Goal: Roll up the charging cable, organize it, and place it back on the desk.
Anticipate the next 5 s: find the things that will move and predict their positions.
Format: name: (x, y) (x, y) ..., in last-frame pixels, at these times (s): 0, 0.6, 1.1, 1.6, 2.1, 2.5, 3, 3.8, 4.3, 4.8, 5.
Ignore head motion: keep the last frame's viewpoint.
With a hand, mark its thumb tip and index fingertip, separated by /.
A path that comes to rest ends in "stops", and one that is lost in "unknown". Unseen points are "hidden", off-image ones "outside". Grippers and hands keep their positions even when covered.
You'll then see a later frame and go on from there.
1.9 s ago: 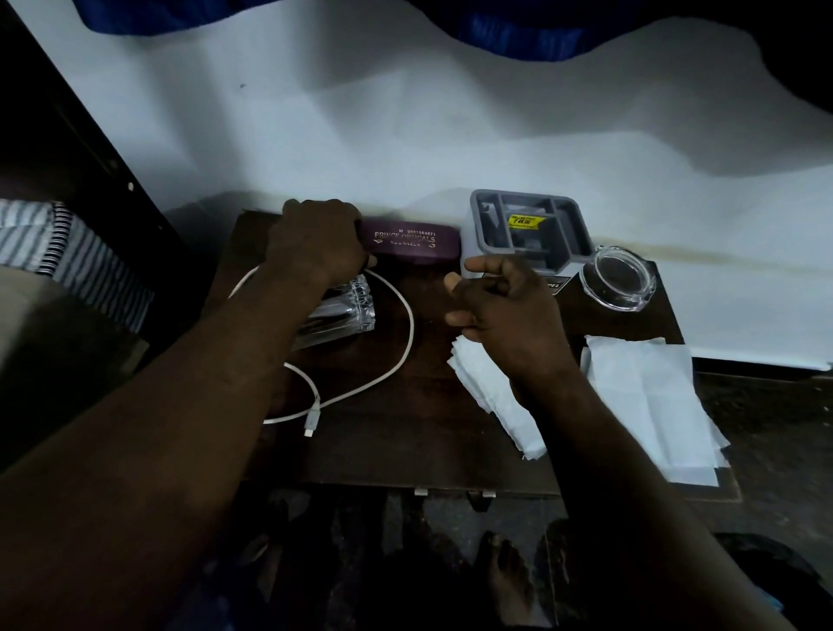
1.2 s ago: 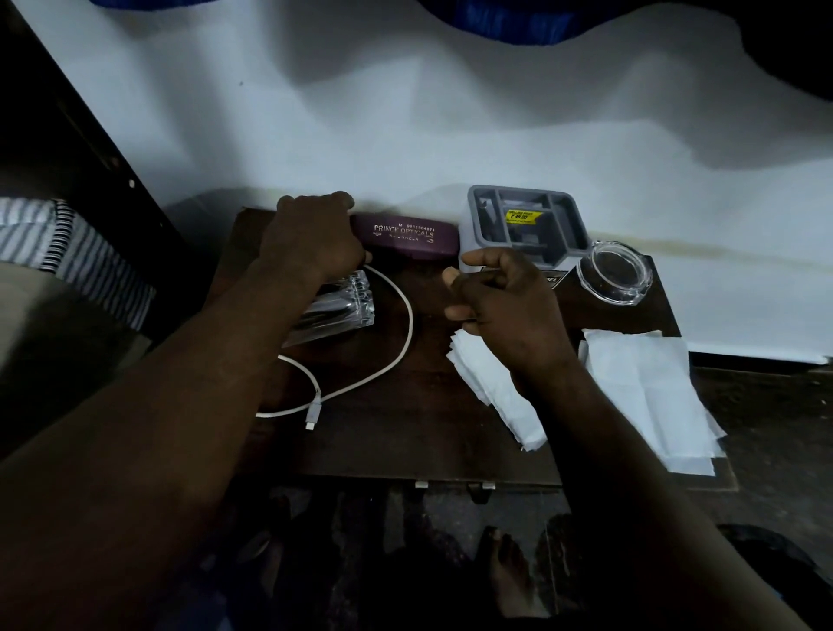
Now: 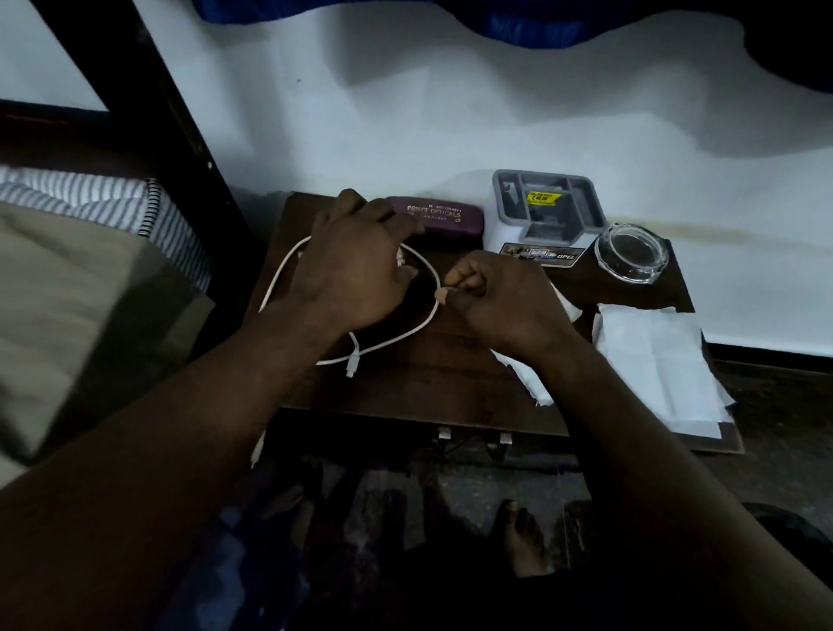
white charging cable: (437, 286) (436, 283) (436, 274) (444, 224) (439, 231) (457, 204) (442, 186) (470, 227) (515, 224) (349, 254) (512, 294)
left hand: (410, 270)/(414, 225) (415, 346)/(404, 321) (419, 299)/(412, 298) (397, 251)/(424, 184) (405, 234)/(421, 214) (413, 184)/(429, 195) (480, 193)/(487, 195) (434, 241)/(455, 221) (503, 208)/(501, 217) (511, 287)/(517, 341) (518, 307)/(491, 327)
right hand: (438, 290)/(449, 288) (414, 345)/(420, 325) (433, 319)/(435, 323) (441, 243)/(445, 227) (438, 249)/(456, 238) (483, 331)/(477, 339) (504, 252)/(487, 292) (569, 250)/(542, 273) (556, 248)/(535, 269) (583, 185)/(575, 149) (569, 190)/(585, 165)

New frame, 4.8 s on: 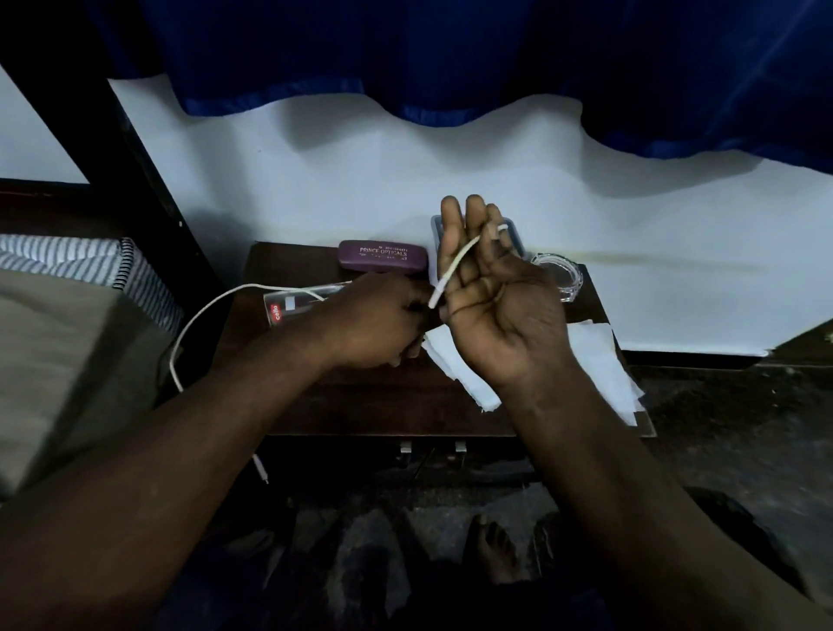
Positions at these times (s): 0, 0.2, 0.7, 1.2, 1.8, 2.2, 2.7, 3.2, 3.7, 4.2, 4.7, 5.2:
white charging cable: (306, 291) (442, 315) (393, 268) (392, 291) (447, 310) (415, 336) (392, 340) (392, 338) (395, 337) (388, 339) (422, 337) (399, 330)
clear drinking glass: (302, 303) (302, 303) (302, 303) (302, 303) (302, 358) (301, 379) (343, 317) (358, 304) (362, 293) (356, 286) (316, 291) (316, 291)
left hand: (438, 309)/(443, 350) (446, 325)/(421, 340) (420, 289)/(418, 261) (408, 252)/(414, 255) (429, 326)/(438, 349) (378, 361)/(376, 354) (328, 336)/(313, 308) (352, 321)/(353, 281) (345, 314)/(357, 259) (338, 312)/(351, 261) (414, 349)/(393, 337) (373, 301)/(384, 293)
right hand: (474, 230)/(467, 205) (471, 233)/(479, 215) (423, 253)/(410, 271) (420, 255)/(422, 291) (508, 208)/(493, 205) (443, 252)/(429, 261) (402, 274)/(392, 289) (407, 277)/(399, 299) (415, 277)/(409, 297) (409, 277)/(400, 297) (435, 265)/(430, 280) (386, 287)/(379, 337)

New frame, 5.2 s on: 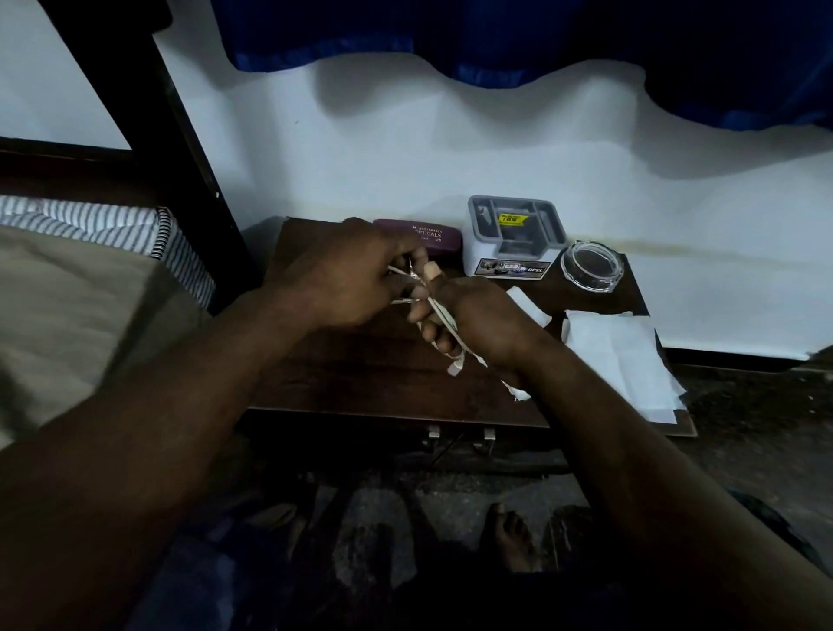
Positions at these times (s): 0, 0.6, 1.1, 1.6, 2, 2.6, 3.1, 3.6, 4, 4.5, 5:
white charging cable: (440, 312) (483, 269) (458, 296) (463, 267) (478, 261) (479, 275) (482, 269) (483, 267) (448, 238) (443, 230) (479, 243)
left hand: (414, 281)/(425, 273) (448, 321)/(460, 348) (456, 280)/(448, 274) (445, 231)/(463, 255) (467, 227)/(482, 257) (456, 237)/(468, 260) (458, 244)/(482, 265) (461, 248)/(467, 267) (428, 221)/(437, 236) (432, 217)/(441, 233) (466, 223)/(481, 239)
right hand: (428, 267)/(419, 318) (518, 219)/(510, 223) (459, 244)/(439, 296) (507, 213)/(500, 244) (518, 214)/(517, 240) (513, 228)/(493, 251) (517, 230)/(518, 243) (522, 224)/(494, 254) (500, 229)/(512, 256) (462, 294)/(455, 293) (496, 240)/(497, 258)

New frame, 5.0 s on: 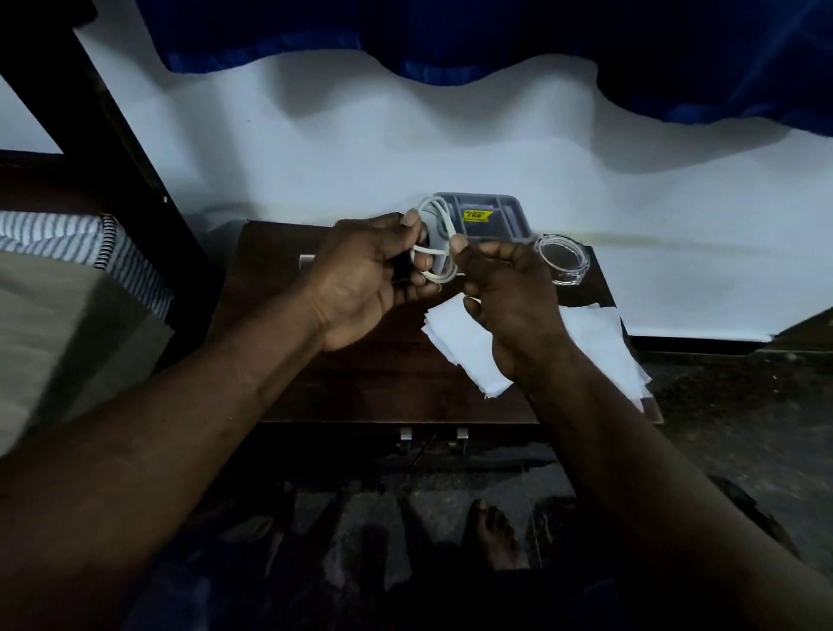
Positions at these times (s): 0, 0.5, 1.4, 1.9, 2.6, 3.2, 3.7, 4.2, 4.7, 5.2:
white charging cable: (436, 241) (449, 254) (416, 221) (431, 249) (418, 279) (411, 271) (412, 272) (403, 272) (387, 274) (361, 275)
left hand: (421, 221)/(436, 237) (433, 235)/(448, 252) (390, 222)/(394, 235) (417, 248)/(421, 249) (415, 231)/(429, 237) (397, 217)/(399, 257) (404, 217)/(416, 234) (397, 212)/(405, 235) (379, 215)/(400, 234) (350, 223)/(357, 239)
right hand: (454, 238)/(458, 256) (440, 260)/(434, 258) (433, 284)/(438, 277) (459, 256)/(460, 239) (464, 264)/(457, 254) (445, 243)/(417, 247) (436, 259)/(433, 251) (421, 287)/(437, 282) (419, 286)/(430, 284) (386, 293)/(389, 285)

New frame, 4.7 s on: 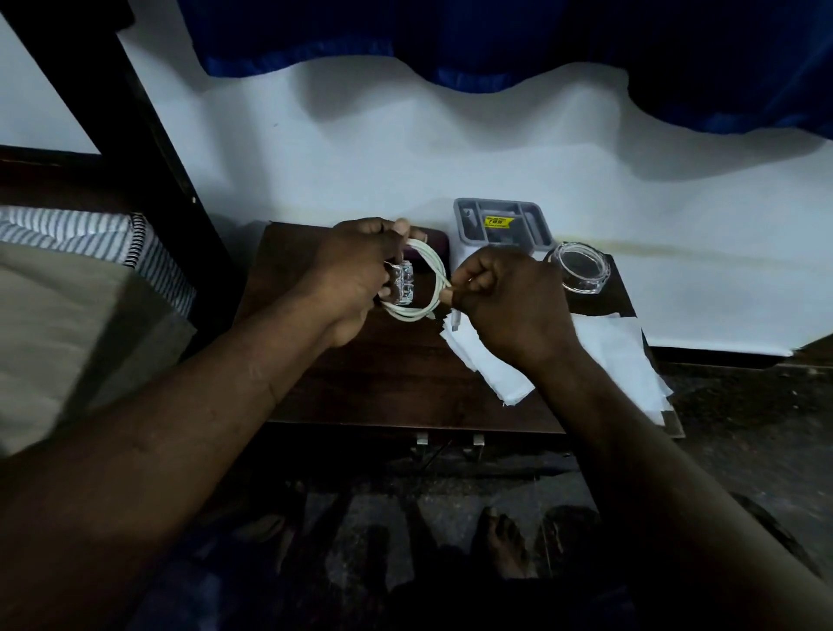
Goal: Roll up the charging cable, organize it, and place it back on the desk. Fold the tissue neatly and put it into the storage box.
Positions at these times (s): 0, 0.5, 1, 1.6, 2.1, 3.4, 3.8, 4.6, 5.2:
white charging cable: (414, 280) (394, 282) (369, 247) (347, 242) (314, 241) (299, 239) stops
white tissue: (489, 363) (489, 363) (489, 363) (489, 363) (489, 363) (489, 363) (489, 363) (489, 363) (522, 348)
left hand: (406, 221)/(427, 240) (376, 228)/(384, 244) (335, 239)/(346, 238) (326, 261)/(325, 252) (301, 240)/(298, 236) (374, 210)/(373, 211) (478, 281)/(480, 282) (474, 325)/(466, 303) (505, 306)/(501, 310)
right hand: (443, 293)/(454, 290) (410, 298)/(413, 290) (382, 260)/(382, 250) (365, 251)/(376, 247) (364, 244)/(366, 239) (406, 265)/(408, 261) (489, 307)/(482, 300) (512, 371)/(516, 350) (492, 338)/(520, 317)

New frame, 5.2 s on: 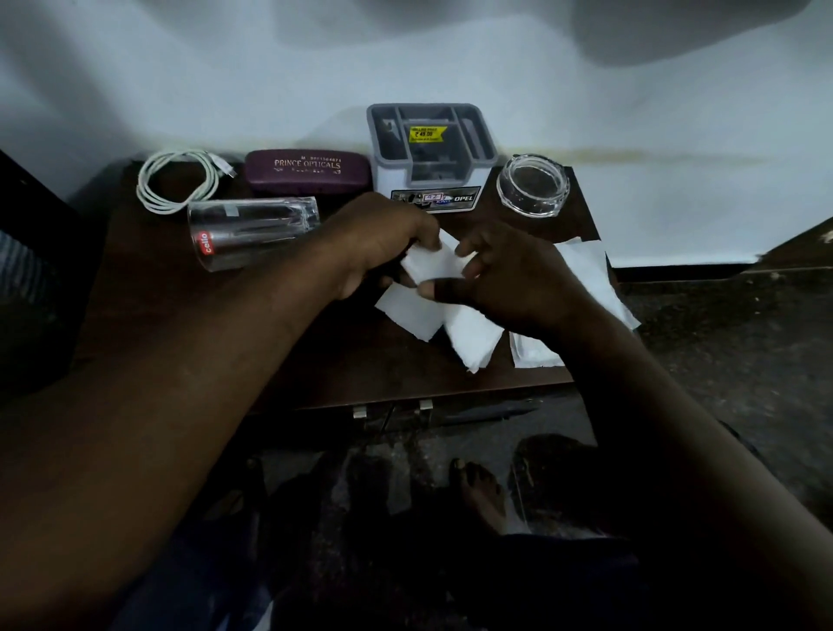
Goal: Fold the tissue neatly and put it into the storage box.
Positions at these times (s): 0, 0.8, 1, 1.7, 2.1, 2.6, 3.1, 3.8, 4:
white tissue: (456, 297) (472, 268) (464, 264) (421, 260) (423, 250) (433, 244) (430, 249) (425, 252) (411, 252)
left hand: (437, 243)/(433, 249) (478, 192)/(481, 221) (466, 169)/(488, 211) (453, 161)/(469, 201) (433, 144)/(492, 201) (456, 160)/(494, 213) (459, 163)/(486, 206) (433, 226)/(463, 226) (438, 198)/(456, 221)
right hand: (419, 288)/(457, 256) (485, 217)/(485, 221) (470, 204)/(465, 222) (412, 246)/(425, 223) (427, 248)/(435, 244) (433, 238)/(438, 241) (425, 244)/(433, 245) (455, 243)/(450, 238) (432, 233)/(437, 232)

